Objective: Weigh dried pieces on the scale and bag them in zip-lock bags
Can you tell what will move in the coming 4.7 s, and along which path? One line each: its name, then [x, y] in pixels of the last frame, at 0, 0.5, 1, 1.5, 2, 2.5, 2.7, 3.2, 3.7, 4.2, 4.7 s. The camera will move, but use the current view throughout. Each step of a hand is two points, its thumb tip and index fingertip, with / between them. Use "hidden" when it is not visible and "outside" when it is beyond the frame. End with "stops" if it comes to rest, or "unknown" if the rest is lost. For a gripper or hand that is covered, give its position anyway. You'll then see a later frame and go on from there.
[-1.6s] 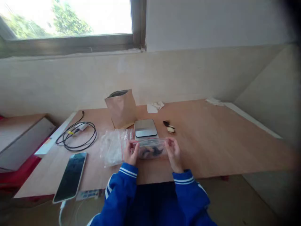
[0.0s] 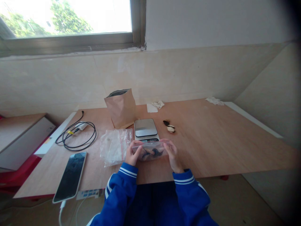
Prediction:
left hand: [142, 146]/[142, 144] [142, 146]/[142, 146] [143, 146]/[142, 146] [145, 146]/[145, 146] [145, 147]/[144, 147] [145, 147]/[145, 147] [146, 147]/[145, 145] [146, 147]/[145, 147] [147, 147]/[146, 144] [146, 147]/[145, 146] [147, 147]/[143, 137]
right hand: [165, 143]/[161, 141] [162, 144]/[161, 144] [162, 144]/[160, 143] [160, 146]/[158, 145] [159, 147]/[158, 146] [159, 147]/[158, 148] [159, 147]/[157, 146] [157, 148]/[156, 149] [157, 147]/[156, 147] [152, 146]/[151, 146] [152, 147]/[151, 146]

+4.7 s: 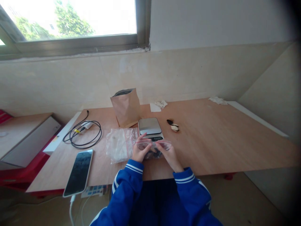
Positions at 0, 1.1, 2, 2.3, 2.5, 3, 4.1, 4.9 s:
filled clear zip-lock bag: [154, 150] [153, 151] [153, 150] [154, 150] [155, 150] [160, 152] [184, 122] [184, 122]
small bunch of dark and pale dried pieces: [173, 126] [173, 126] [173, 126] [173, 126] [173, 126] [173, 126] [168, 121] [147, 124]
left hand: [152, 145]/[148, 135] [152, 146]/[149, 143] [143, 140]/[147, 137] [140, 139]/[149, 143] [138, 139]/[149, 143] [139, 139]/[150, 144] [141, 139]/[151, 146] [142, 139]/[151, 148]
right hand: [156, 144]/[155, 144] [154, 145]/[152, 145] [167, 140]/[159, 142] [170, 140]/[162, 142] [172, 140]/[162, 142] [180, 137]/[177, 149] [168, 122]/[165, 120] [146, 124]/[145, 119]

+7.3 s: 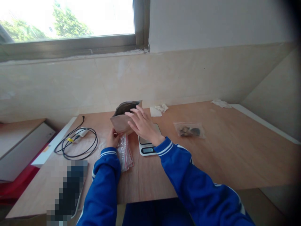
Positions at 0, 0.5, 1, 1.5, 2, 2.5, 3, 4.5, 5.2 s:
brown kraft paper pouch: [126, 118] [132, 127] [132, 130] [132, 132] [131, 129] [130, 126] [126, 117] stops
pale dried piece with dark rind: hidden hidden hidden hidden hidden hidden [150, 150] [157, 148] [156, 134]

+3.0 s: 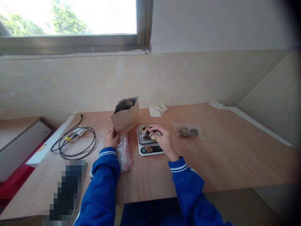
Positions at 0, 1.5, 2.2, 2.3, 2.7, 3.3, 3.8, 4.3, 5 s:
brown triangular dried piece: hidden [150, 181] [150, 181] [150, 181] [151, 174] [153, 138] stops
pale dried piece with dark rind: [150, 149] [156, 148] [156, 134] stops
right hand: [152, 130]/[149, 131] [151, 150]/[151, 143] [153, 141]/[152, 135] [149, 158]/[147, 154] [150, 175]/[144, 169] [153, 141]/[149, 137] [164, 137]/[159, 134] [165, 140]/[159, 138] [161, 141]/[156, 137]

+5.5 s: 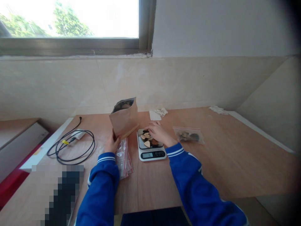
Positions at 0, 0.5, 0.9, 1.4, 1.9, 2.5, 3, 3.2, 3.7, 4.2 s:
brown triangular dried piece: [155, 143] [155, 143] [155, 143] [155, 143] [156, 155] [148, 142] stops
pale wedge-shaped dried piece: [147, 144] [147, 143] [149, 144] [153, 143] [157, 142] stops
right hand: [149, 130]/[145, 131] [149, 147]/[142, 148] [154, 146]/[150, 145] [173, 144]/[171, 144] [154, 155]/[152, 152] [156, 148]/[152, 143] [175, 153]/[170, 148] [178, 154]/[170, 148] [174, 151]/[170, 146] [175, 152]/[170, 147]

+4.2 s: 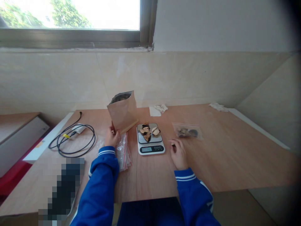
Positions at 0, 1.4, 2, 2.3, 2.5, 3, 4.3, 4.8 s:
brown kraft paper pouch: [123, 112] [121, 112] [121, 111] [121, 111] [121, 111] [122, 112] [133, 131] [133, 131]
left hand: [119, 130]/[115, 125] [117, 131]/[114, 125] [112, 131]/[109, 126] [111, 131]/[108, 126] [110, 131]/[108, 126] [120, 130]/[112, 123] [118, 131]/[118, 128] [118, 130]/[118, 128]

